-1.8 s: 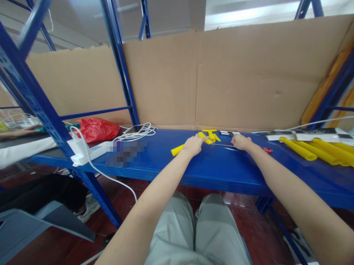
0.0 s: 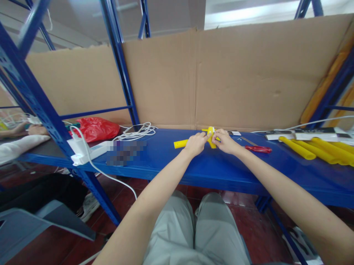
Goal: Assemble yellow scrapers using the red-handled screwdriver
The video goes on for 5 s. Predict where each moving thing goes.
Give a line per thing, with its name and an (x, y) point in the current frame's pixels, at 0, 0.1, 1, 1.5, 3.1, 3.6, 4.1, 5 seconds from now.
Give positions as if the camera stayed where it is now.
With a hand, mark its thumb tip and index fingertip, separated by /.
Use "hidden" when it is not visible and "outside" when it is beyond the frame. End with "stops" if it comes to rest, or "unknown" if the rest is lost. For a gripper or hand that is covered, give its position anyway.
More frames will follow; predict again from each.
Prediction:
right hand: (212, 140)/(212, 142) (212, 141)/(212, 142) (214, 139)/(212, 130) (218, 139)/(216, 130) (238, 130)/(237, 130) (242, 141)/(238, 139) (244, 143)/(238, 139) (241, 141)/(238, 141)

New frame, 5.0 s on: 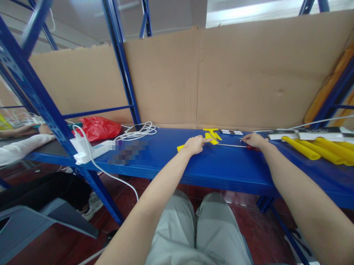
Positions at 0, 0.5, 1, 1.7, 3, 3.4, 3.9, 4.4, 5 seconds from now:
yellow T-shaped scraper: (195, 144) (195, 143) (195, 143) (196, 143) (196, 144) (196, 144) (203, 135) (197, 144) (195, 147)
small metal screw: (241, 141) (235, 142) (235, 142) (235, 142) hidden hidden hidden hidden (210, 128)
left hand: (202, 144)/(210, 139) (202, 144)/(210, 139) (202, 143)/(211, 139) (202, 144)/(211, 139) (203, 144)/(211, 139) (203, 143)/(212, 139) (205, 135)/(215, 126) (204, 135)/(199, 124) (201, 141)/(203, 135)
right hand: (243, 140)/(240, 140) (241, 140)/(237, 141) (238, 141)/(238, 142) (237, 142)/(237, 143) (235, 142)/(236, 146) (236, 142)/(236, 147) (236, 143)/(236, 146) (237, 143)/(236, 146) (210, 129)/(210, 131)

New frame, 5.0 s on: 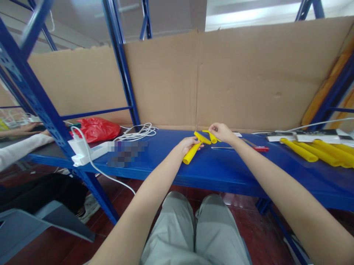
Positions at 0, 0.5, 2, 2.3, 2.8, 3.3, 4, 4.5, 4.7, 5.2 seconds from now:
red-handled screwdriver: (244, 149) (244, 149) (244, 149) (244, 149) (244, 149) (244, 149) (242, 148) (237, 138) stops
left hand: (200, 143)/(202, 136) (202, 143)/(204, 136) (204, 145)/(207, 136) (204, 143)/(207, 134) (198, 141)/(196, 132) (198, 142)/(196, 132) (196, 142)/(196, 133) (196, 142)/(196, 134) (198, 143)/(198, 134) (200, 143)/(200, 134)
right hand: (210, 131)/(209, 133) (205, 133)/(206, 135) (205, 136)/(203, 134) (205, 134)/(203, 137) (214, 135)/(212, 134) (233, 141)/(233, 142) (246, 152)/(247, 150) (240, 141)/(243, 139) stops

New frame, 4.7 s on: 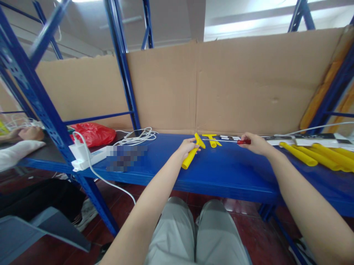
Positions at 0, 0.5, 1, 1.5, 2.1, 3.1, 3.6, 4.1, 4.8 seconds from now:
red-handled screwdriver: (236, 141) (235, 141) (234, 142) (234, 141) (232, 140) (227, 141) (225, 144) stops
right hand: (238, 144)/(241, 141) (238, 143)/(240, 141) (236, 143)/(239, 141) (237, 144)/(240, 142) (237, 142)/(238, 140) (229, 143)/(230, 143) (228, 146)/(230, 147) stops

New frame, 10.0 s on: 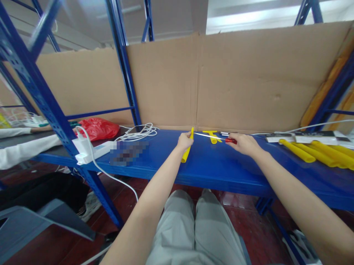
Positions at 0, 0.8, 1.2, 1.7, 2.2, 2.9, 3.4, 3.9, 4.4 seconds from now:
yellow T-shaped scraper: (188, 146) (188, 146) (188, 147) (188, 147) (191, 146) (195, 144) stops
red-handled screwdriver: (225, 140) (224, 140) (224, 142) (225, 143) (239, 147) stops
right hand: (228, 141)/(228, 141) (225, 142)/(228, 144) (225, 144)/(227, 146) (225, 146)/(229, 148) (238, 151)/(242, 151) (243, 152)/(242, 151) (238, 148)/(237, 145) (235, 146)/(234, 142) (241, 138)/(243, 135)

